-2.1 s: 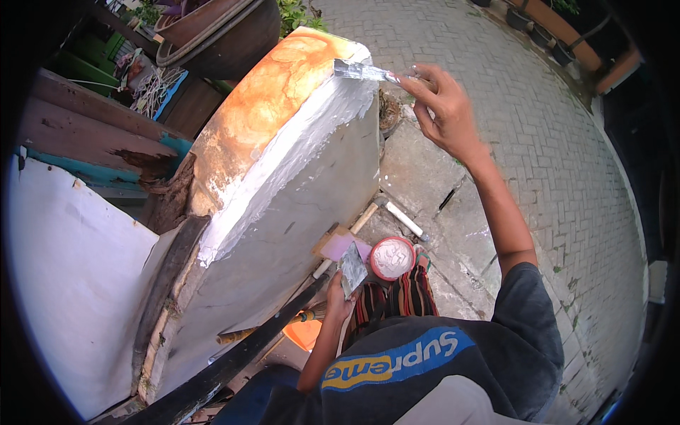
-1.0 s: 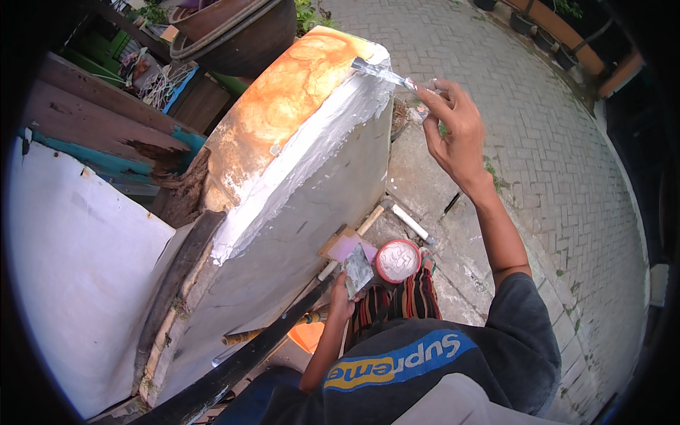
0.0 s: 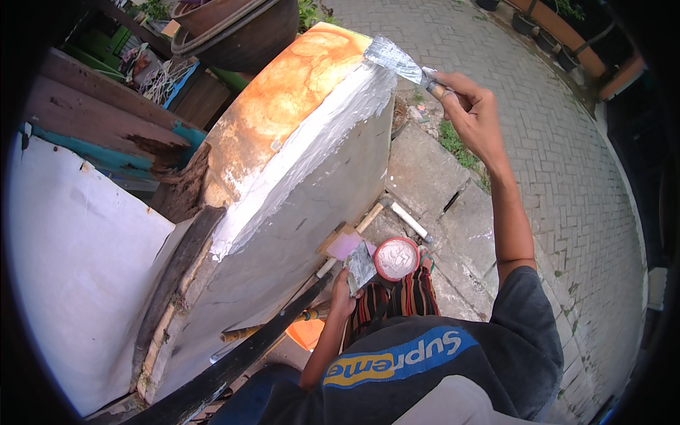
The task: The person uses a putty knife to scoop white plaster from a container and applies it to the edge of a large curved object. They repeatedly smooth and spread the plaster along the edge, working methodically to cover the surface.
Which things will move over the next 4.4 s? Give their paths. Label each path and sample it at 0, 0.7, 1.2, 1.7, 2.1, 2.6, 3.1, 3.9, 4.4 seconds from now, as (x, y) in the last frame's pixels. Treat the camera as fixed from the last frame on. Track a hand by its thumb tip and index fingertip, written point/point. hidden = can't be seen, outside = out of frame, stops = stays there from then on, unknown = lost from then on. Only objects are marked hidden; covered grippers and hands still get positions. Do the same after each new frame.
metal putty knife: (409, 69) (405, 65) (398, 71) (397, 82) (403, 76) (398, 186) (405, 226) (436, 216) (420, 234)
square metal scraper plate: (359, 268) (360, 267) (360, 268) (360, 267) (367, 259) (365, 237) (361, 229) (357, 261) (357, 267)
left hand: (346, 267)/(355, 268) (347, 267)/(357, 267) (348, 267)/(357, 267) (346, 268)/(356, 268) (352, 256)/(362, 256) (353, 236)/(366, 235) (348, 228)/(361, 225) (335, 248)/(341, 237) (344, 251)/(343, 242)
right hand: (442, 96)/(433, 81) (443, 90)/(430, 73) (440, 96)/(424, 77) (439, 109)/(426, 90) (438, 105)/(430, 85) (424, 204)/(407, 184) (429, 239)/(412, 227) (457, 228)/(447, 216) (445, 239)/(434, 230)

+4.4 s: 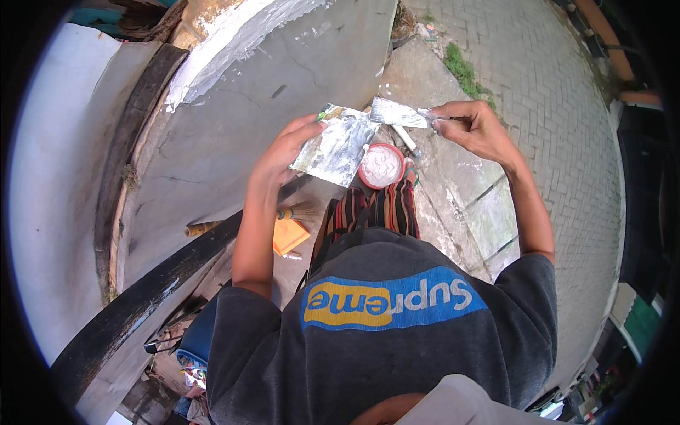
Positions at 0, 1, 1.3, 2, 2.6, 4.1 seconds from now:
metal putty knife: (412, 117) outside outside outside outside outside
square metal scraper plate: (336, 146) (332, 175) (332, 170) (340, 170) (341, 172) (345, 168)
left hand: (322, 123)/(324, 118) (318, 169)/(327, 170) (320, 163)/(326, 165) (327, 162)/(334, 162) (329, 162)/(335, 165) (332, 159)/(340, 162)
right hand: (440, 127)/(429, 117) (412, 4)/outside outside outside outside outside

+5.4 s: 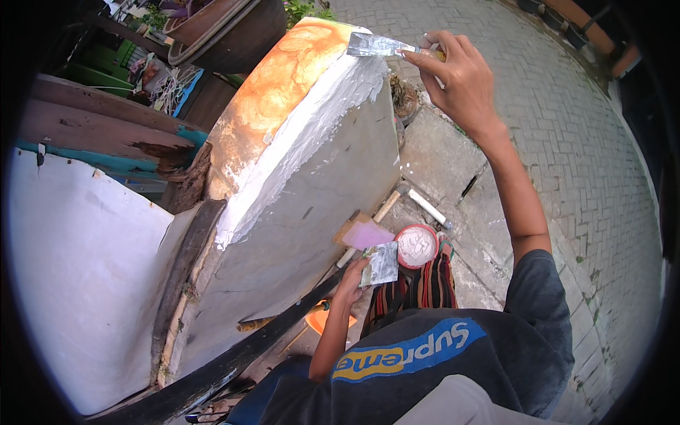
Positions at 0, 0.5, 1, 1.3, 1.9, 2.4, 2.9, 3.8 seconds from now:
metal putty knife: (390, 48) (392, 49) (391, 51) (399, 43) (378, 67) (376, 65) (387, 57) (393, 67)
right hand: (428, 64)/(409, 52) (430, 65)/(411, 54) (428, 66)/(409, 56) (437, 61)/(421, 52) (415, 88)/(400, 74) (410, 91)/(396, 78) (422, 82)/(414, 70) (392, 103)/(398, 80)

